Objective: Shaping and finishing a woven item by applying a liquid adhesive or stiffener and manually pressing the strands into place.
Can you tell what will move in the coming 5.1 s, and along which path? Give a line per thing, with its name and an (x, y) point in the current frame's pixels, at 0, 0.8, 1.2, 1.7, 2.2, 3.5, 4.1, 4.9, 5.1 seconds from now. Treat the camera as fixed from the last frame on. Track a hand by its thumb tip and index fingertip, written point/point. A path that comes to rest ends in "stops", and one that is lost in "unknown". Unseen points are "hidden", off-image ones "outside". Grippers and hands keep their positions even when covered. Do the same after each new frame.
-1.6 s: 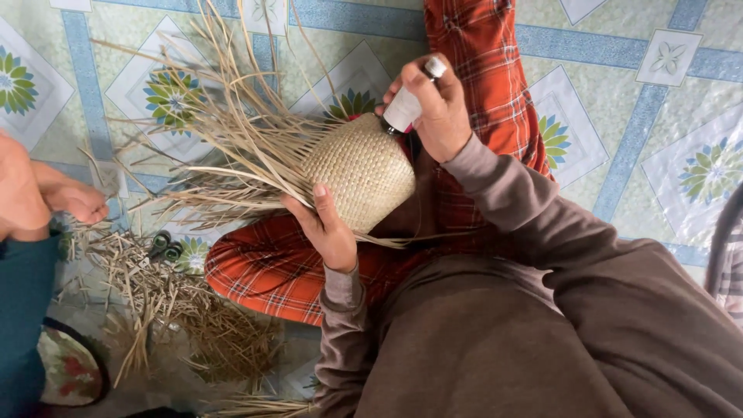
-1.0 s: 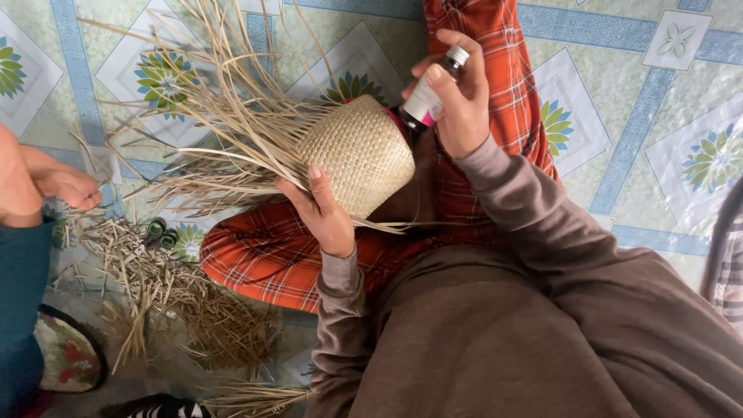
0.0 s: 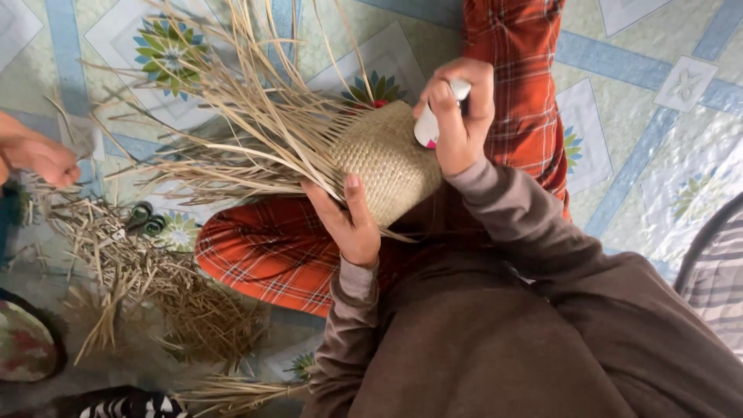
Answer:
partly woven straw basket: (383, 163) (367, 173) (372, 174) (373, 171) (362, 175) stops
small brown bottle with white cap and label: (438, 117) (399, 149) (424, 201) (413, 210) (407, 215) (385, 210) (381, 247) (369, 238) (395, 233)
left hand: (358, 187)/(315, 175) (349, 186)/(332, 176) (351, 188)/(327, 172) (352, 183)/(315, 167) (339, 185)/(317, 172) (310, 194)/(327, 187) (316, 194)/(328, 179) (314, 195)/(322, 177) (312, 198)/(325, 181)
right hand: (440, 83)/(445, 84) (385, 136)/(388, 113) (433, 191)/(431, 183) (414, 193)/(421, 196) (416, 204)/(414, 200) (390, 186)/(386, 188) (377, 257)/(378, 246) (365, 240)/(361, 234) (393, 245)/(390, 227)

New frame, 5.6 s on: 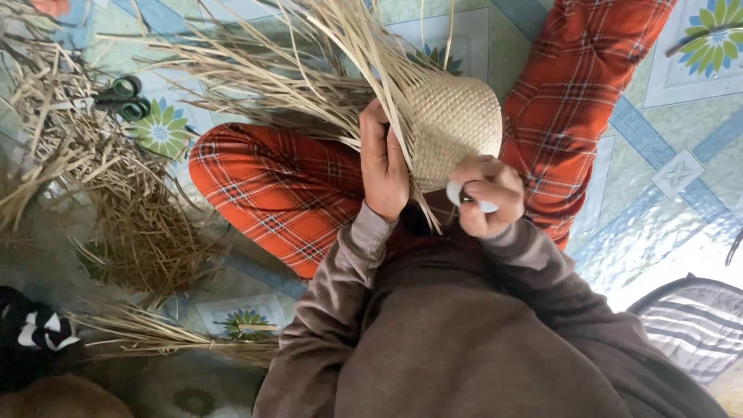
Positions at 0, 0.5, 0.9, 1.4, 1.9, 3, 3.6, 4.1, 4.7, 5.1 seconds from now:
partly woven straw basket: (450, 129) (451, 124) (444, 128) (442, 122) (429, 153) (433, 153) (448, 169) (453, 139) (456, 128) (466, 123)
small brown bottle with white cap and label: (467, 195) (438, 207) (489, 163) (465, 144) (458, 115) (465, 98) (439, 97) (517, 147) stops
left hand: (386, 126)/(397, 98) (388, 125)/(405, 109) (384, 126)/(403, 112) (390, 130)/(409, 130) (387, 137)/(402, 130) (400, 141)/(392, 113) (407, 145)/(411, 118) (403, 138)/(414, 131) (405, 132)/(415, 139) (412, 124)/(426, 131)
right hand: (464, 202)/(468, 188) (425, 216)/(428, 201) (512, 147)/(513, 142) (475, 111)/(473, 108) (476, 76)/(469, 58) (474, 58)/(478, 32) (442, 51)/(436, 38) (560, 124)/(549, 100) (548, 126)/(536, 105) (552, 133)/(539, 111)

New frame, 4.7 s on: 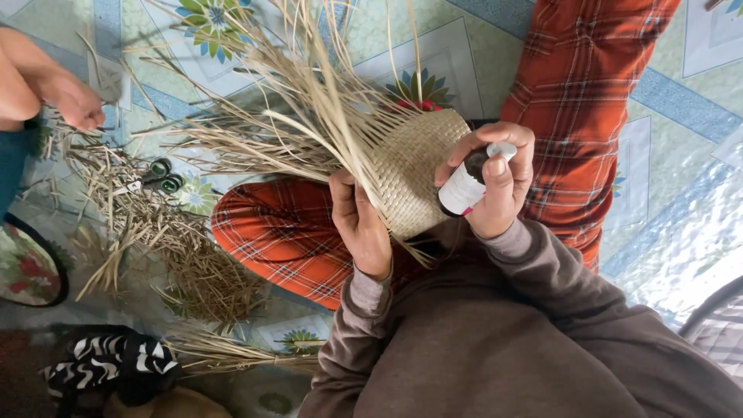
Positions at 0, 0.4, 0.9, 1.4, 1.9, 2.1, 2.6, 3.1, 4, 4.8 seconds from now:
partly woven straw basket: (416, 170) (417, 169) (408, 179) (393, 180) (412, 179) (412, 176) (411, 183) (408, 187) (438, 182) (445, 168)
small brown bottle with white cap and label: (471, 181) (467, 187) (436, 211) (401, 213) (411, 255) (394, 264) (421, 247) (464, 194) (541, 152) (531, 159)
left hand: (366, 182)/(376, 188) (362, 180)/(380, 183) (355, 183)/(368, 184) (356, 179)/(362, 175) (358, 181)/(365, 171) (359, 180)/(369, 178) (356, 187)/(370, 187) (358, 197)/(350, 167) (376, 197)/(388, 195) (413, 182)/(394, 172)
right hand: (501, 161)/(488, 138) (500, 171)/(488, 146) (446, 181)/(445, 178) (408, 181)/(406, 180) (416, 252)/(416, 248) (386, 269)/(388, 258) (421, 240)/(429, 233) (488, 167)/(488, 154) (589, 116)/(580, 99) (559, 135)/(553, 125)

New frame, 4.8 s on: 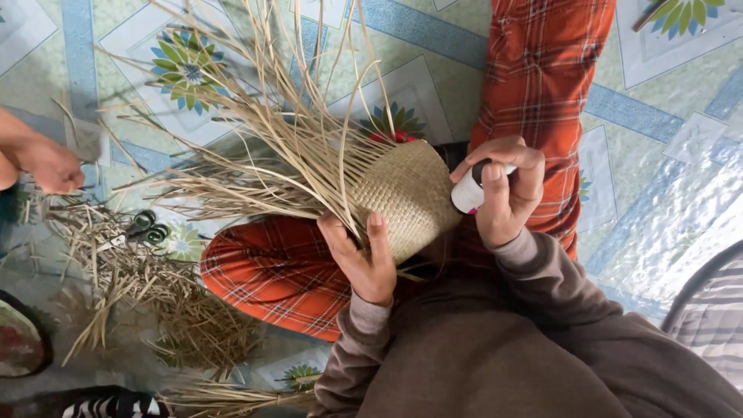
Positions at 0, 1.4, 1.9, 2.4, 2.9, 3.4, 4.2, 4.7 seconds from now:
partly woven straw basket: (405, 197) (394, 191) (389, 191) (388, 194) (385, 198) (380, 201) (376, 216) (370, 224)
small brown bottle with white cap and label: (477, 185) (418, 128) (422, 152) (423, 157) (422, 172) (413, 192) (349, 142) (333, 153)
left hand: (377, 215)/(358, 207) (370, 223)/(334, 203) (373, 208)/(354, 209) (370, 213)/(349, 202) (373, 213)/(352, 202) (365, 210)/(354, 215) (351, 220)/(344, 201) (327, 226)/(348, 224)
right hand: (497, 162)/(492, 153) (411, 92)/(410, 86) (422, 106)/(416, 108) (428, 113)/(424, 109) (431, 130)/(430, 123) (430, 149)/(413, 143) (333, 107)/(329, 99) (312, 113)/(304, 110)

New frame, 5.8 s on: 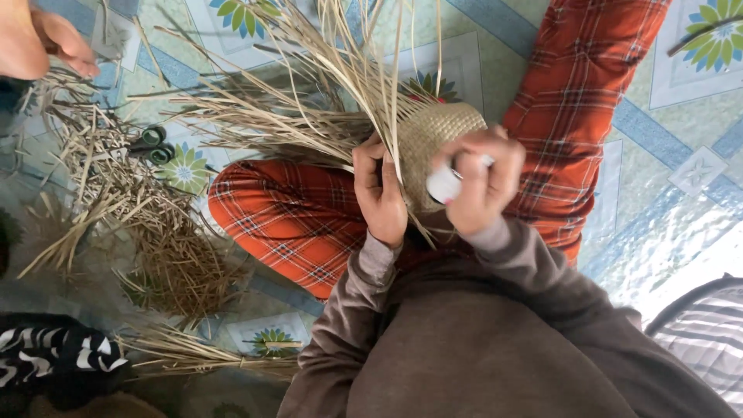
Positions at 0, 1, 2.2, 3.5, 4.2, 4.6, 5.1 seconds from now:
partly woven straw basket: (433, 149) (448, 150) (453, 146) (441, 153) (447, 149) (436, 154) (435, 153)
small brown bottle with white cap and label: (455, 178) (452, 221) (571, 94) (602, 159) (540, 169) (528, 67) (486, 46)
left hand: (384, 153)/(396, 153) (387, 153)/(399, 152) (420, 165)/(383, 135) (417, 169)/(381, 143) (431, 172)/(397, 146) (403, 181)/(359, 155) (403, 183)/(356, 156)
right hand: (475, 146)/(468, 145) (442, 233)/(440, 236) (615, 79)/(608, 69) (576, 155)/(616, 145) (531, 161)/(536, 158) (527, 44)/(542, 24) (480, 22)/(487, 14)

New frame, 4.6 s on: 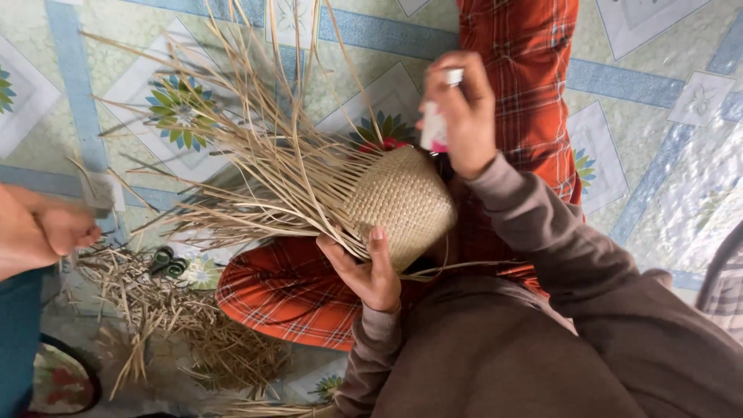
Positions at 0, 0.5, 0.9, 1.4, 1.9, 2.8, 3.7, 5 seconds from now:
small brown bottle with white cap and label: (440, 114) (399, 102) (380, 107) (377, 108) (417, 66) (424, 71) (424, 71) (438, 167)
left hand: (379, 240)/(327, 237) (380, 241)/(327, 236) (379, 240)/(325, 234) (377, 242)/(324, 236) (366, 247)/(320, 239) (360, 259)/(309, 248) (382, 244)/(334, 231) (376, 220)/(353, 220)
right hand: (434, 87)/(439, 68) (389, 78)/(391, 69) (356, 89)/(358, 83) (353, 90)/(354, 84) (395, 90)/(414, 46) (430, 156)/(417, 146) (434, 121)/(453, 104) (430, 130)/(422, 127)

